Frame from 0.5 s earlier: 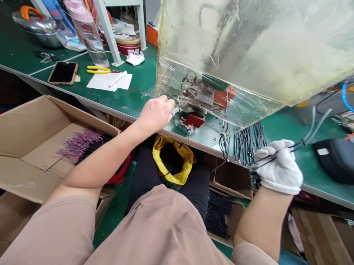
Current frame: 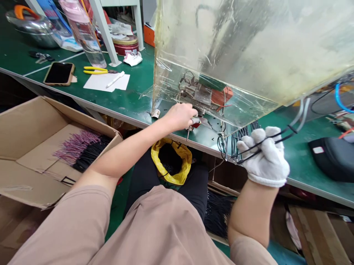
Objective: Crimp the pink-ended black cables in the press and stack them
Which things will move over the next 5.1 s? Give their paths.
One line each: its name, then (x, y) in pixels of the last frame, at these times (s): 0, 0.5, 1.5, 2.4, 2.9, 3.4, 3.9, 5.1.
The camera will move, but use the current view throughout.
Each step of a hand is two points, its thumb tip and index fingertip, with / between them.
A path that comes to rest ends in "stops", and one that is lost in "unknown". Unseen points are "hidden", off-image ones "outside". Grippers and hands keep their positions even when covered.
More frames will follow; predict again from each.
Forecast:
scraper with yellow-green handle: (196, 118) (157, 118) (155, 125) (164, 119) stops
pair of black cables: (271, 141) (215, 131) (189, 131) (187, 126) (187, 126) (187, 126) (190, 124) (180, 127)
pair of black cables: hidden hidden hidden hidden hidden hidden (243, 148) (280, 125)
left hand: (189, 117)/(189, 115) (153, 120)/(152, 117) (147, 128)/(147, 125) (159, 126)/(159, 121) unknown
right hand: (267, 142)/(275, 134) (203, 153)/(199, 148) (188, 120)/(187, 117) (221, 136)/(219, 135) (220, 130)/(224, 139) (225, 131)/(232, 138) (248, 135)/(253, 134) (229, 148)/(229, 141)

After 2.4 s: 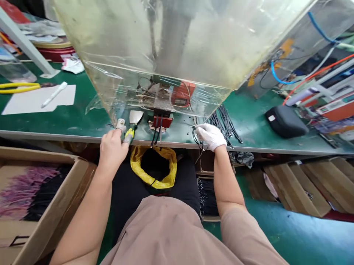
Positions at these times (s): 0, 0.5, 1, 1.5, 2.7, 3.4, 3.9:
pair of black cables: (157, 131) (157, 131) (157, 131) (161, 126) (132, 141) (80, 162) (89, 156)
pair of black cables: hidden hidden hidden (214, 136) (229, 113) (158, 138) (158, 134)
right hand: (196, 129)/(194, 129) (193, 123)/(199, 131) (198, 124)/(205, 129) (216, 123)/(221, 120) (199, 142)/(198, 135) (156, 125)/(157, 127) (158, 119)/(156, 119)

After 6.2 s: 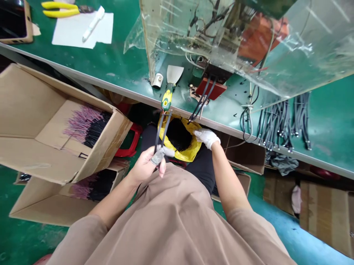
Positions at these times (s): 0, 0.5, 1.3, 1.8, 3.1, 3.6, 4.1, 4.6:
pair of black cables: (163, 129) (185, 78) (184, 120) (188, 132) (181, 144) (182, 146) (183, 139) (188, 142)
pair of black cables: (202, 99) (202, 99) (206, 115) (212, 139) (184, 143) (188, 143) (190, 127) (187, 111)
left hand: (165, 153)/(167, 157) (207, 110)/(199, 101) (196, 142)/(188, 158) (196, 161)/(189, 172) (179, 160)/(175, 169) (184, 164)/(177, 173) (187, 152)/(183, 157) (193, 156)/(191, 152)

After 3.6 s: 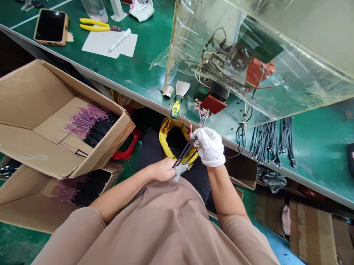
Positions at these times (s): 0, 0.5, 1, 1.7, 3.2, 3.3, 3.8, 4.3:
pair of black cables: (183, 152) (184, 146) (188, 150) (187, 152) (184, 142) (184, 142) (170, 117) (184, 118)
pair of black cables: (192, 147) (195, 134) (194, 120) (200, 122) (201, 116) (202, 117) (198, 115) (200, 114)
left hand: (184, 170)/(175, 178) (186, 159)/(183, 163) (192, 163)/(190, 159) (193, 164)/(189, 161) (186, 172)/(194, 153) (187, 173)/(193, 153) (186, 129)/(183, 129) (196, 132)/(194, 132)
right hand: (198, 129)/(194, 134) (182, 142)/(176, 143) (189, 110)/(182, 114) (200, 97)/(196, 102) (204, 97)/(203, 95) (204, 98)/(202, 94) (202, 98)/(199, 93) (196, 101)/(195, 100)

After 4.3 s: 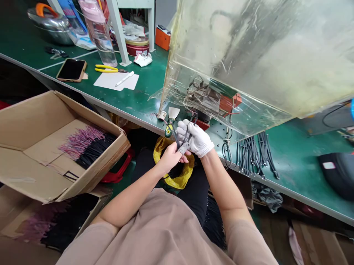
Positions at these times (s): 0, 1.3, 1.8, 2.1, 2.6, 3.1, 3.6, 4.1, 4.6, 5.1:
pair of black cables: (176, 137) (130, 140) hidden hidden hidden hidden hidden hidden hidden hidden
pair of black cables: (188, 133) (142, 138) hidden hidden hidden hidden hidden hidden hidden hidden
left hand: (187, 149)/(185, 149) (145, 156)/(150, 158) (103, 147)/(97, 150) (127, 147)/(126, 143) (172, 170)/(178, 166) (187, 172)/(190, 162) (182, 169)/(185, 163) (184, 168)/(185, 163) (186, 170)/(186, 165) (178, 169)/(177, 162)

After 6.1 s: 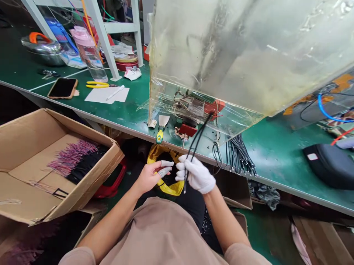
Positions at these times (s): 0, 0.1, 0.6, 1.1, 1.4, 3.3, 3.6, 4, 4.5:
pair of black cables: (194, 147) (183, 158) (186, 144) (187, 143) (187, 143) hidden hidden hidden (147, 138)
pair of black cables: hidden hidden hidden hidden hidden (261, 129) (239, 139) (232, 133) (184, 155)
left hand: (171, 171)/(173, 165) (167, 169)/(169, 163) (163, 166)/(164, 161) stops
right hand: (187, 163)/(183, 160) (180, 166)/(176, 164) (184, 133)/(183, 134) (187, 131)/(183, 127) (186, 131)/(183, 127) (248, 130)/(253, 126) (246, 127)/(245, 123) (223, 150)/(207, 142) (183, 157)/(178, 157)

